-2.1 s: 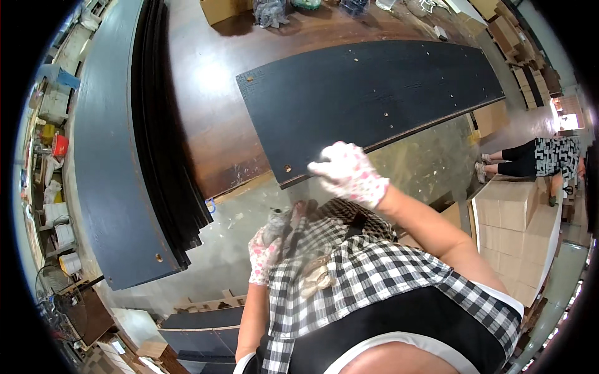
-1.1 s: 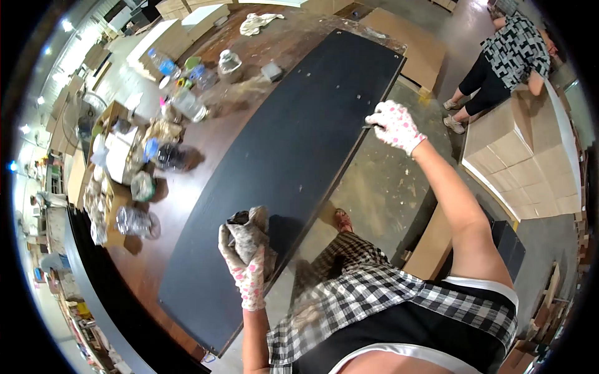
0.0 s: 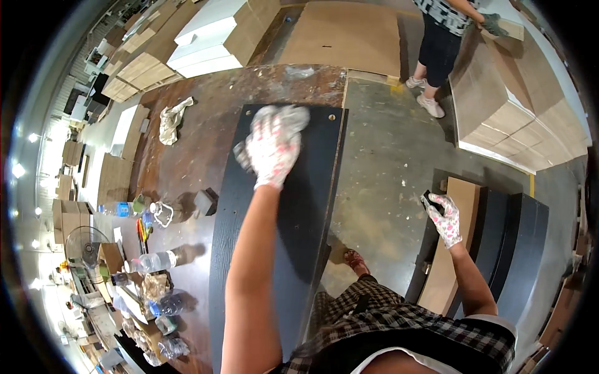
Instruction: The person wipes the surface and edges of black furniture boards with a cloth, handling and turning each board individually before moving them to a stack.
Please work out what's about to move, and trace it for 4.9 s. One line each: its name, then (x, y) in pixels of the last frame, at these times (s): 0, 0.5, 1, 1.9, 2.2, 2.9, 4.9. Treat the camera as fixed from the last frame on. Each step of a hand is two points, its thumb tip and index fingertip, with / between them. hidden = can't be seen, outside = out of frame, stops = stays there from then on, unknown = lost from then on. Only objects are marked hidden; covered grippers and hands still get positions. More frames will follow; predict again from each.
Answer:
crumpled grey cloth: (276, 131) (311, 273) outside outside outside outside (306, 349)
small dark sanding block: (431, 203) (386, 180) (238, 315) outside (220, 366) (223, 342) (216, 282)
left hand: (294, 133)/(282, 112) (333, 291)/(334, 263) outside outside outside outside (337, 346)/(308, 339)
right hand: (430, 207)/(431, 197) (391, 190)/(390, 177) (249, 315)/(235, 314) outside (224, 365)/(216, 367) (233, 343)/(220, 341) (225, 285)/(207, 272)

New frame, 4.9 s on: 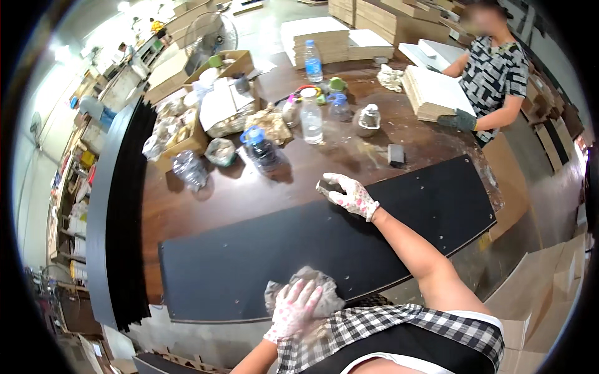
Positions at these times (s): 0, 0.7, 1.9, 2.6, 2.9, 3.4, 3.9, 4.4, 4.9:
crumpled grey cloth: (305, 292) (295, 300) (293, 305) (268, 120) (278, 161) (230, 177) (374, 203) (450, 229) (443, 244)
small dark sanding block: (327, 188) (325, 190) (348, 193) (473, 221) (470, 256) (434, 234) (463, 224) (488, 259) (485, 257)
long black furniture board: (332, 243) (332, 243) (329, 246) (307, 168) (329, 197) (339, 225) stops
left hand: (324, 312)/(324, 285) (307, 310)/(313, 293) (302, 317)/(316, 302) (262, 129)/(255, 121) (286, 166)/(280, 168) (232, 168)/(233, 156) (376, 223)/(383, 191) (447, 232)/(462, 220) (433, 263)/(455, 250)
right hand: (332, 195)/(329, 177) (325, 190)/(320, 171) (354, 200)/(346, 171) (480, 228)/(486, 205) (474, 262)/(482, 248) (433, 236)/(440, 226) (462, 228)/(470, 219) (488, 263)/(494, 257) (484, 262)/(492, 257)

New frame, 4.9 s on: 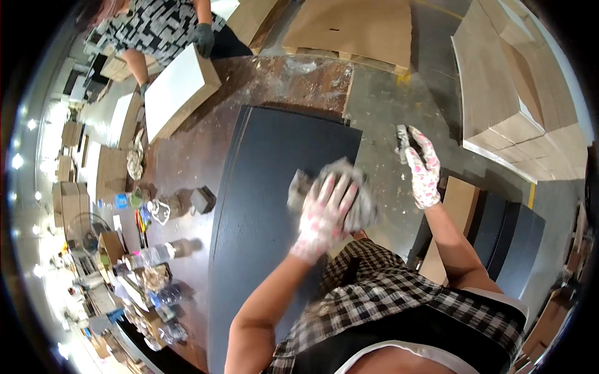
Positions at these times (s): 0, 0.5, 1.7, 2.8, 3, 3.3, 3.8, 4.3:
crumpled grey cloth: (335, 194) (303, 239) outside (260, 328) (270, 352) outside (282, 308) (255, 276)
small dark sanding block: (403, 143) (325, 160) (254, 224) (250, 225) (256, 232) (239, 258) (323, 254) (347, 232)
left hand: (347, 221)/(354, 185) (331, 254)/(314, 221) outside (277, 331)/(251, 325) (292, 353)/(264, 350) outside/(244, 371) (296, 320)/(288, 305) (271, 294)/(261, 270)
right hand: (408, 150)/(412, 131) (331, 165)/(322, 143) (252, 226)/(243, 212) (248, 228)/(240, 214) (252, 233)/(244, 221) (239, 260)/(231, 247) (326, 261)/(324, 242) (351, 236)/(352, 220)

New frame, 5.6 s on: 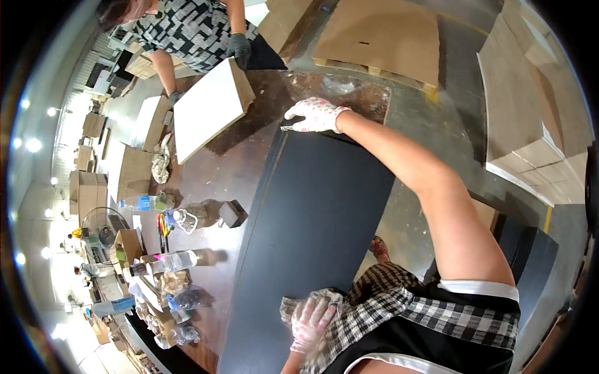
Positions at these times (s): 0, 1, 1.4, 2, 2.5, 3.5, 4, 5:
crumpled grey cloth: (314, 309) (313, 304) (303, 320) (280, 348) (309, 357) (312, 365) (303, 370) (283, 352)
small dark sanding block: (291, 124) (395, 163) (370, 222) (324, 289) (289, 329) outside outside (370, 212)
left hand: (324, 321)/(332, 304) (326, 315)/(327, 298) (320, 328)/(313, 315) (295, 356)/(286, 346) (316, 363)/(308, 353) (314, 366)/(304, 358) outside/(297, 365) (301, 360)/(285, 346)
right hand: (294, 129)/(287, 117) (396, 175)/(397, 153) (374, 235)/(372, 221) (329, 295)/(329, 288) (299, 332)/(289, 331) outside outside (367, 219)/(367, 205)

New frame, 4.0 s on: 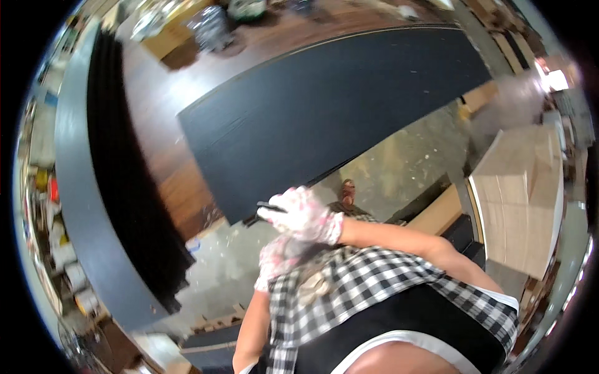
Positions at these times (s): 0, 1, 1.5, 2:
crumpled grey cloth: (298, 248) (380, 138) (456, 86) (441, 117)
small dark sanding block: (270, 209) (460, 96) (471, 130) (472, 84)
left hand: (297, 258)/(291, 234) (385, 172)/(393, 128) (458, 104)/(467, 90) (452, 145)/(459, 120)
right hand: (278, 223)/(264, 208) (458, 97)/(460, 92) (471, 129)/(471, 126) (473, 89)/(473, 80)

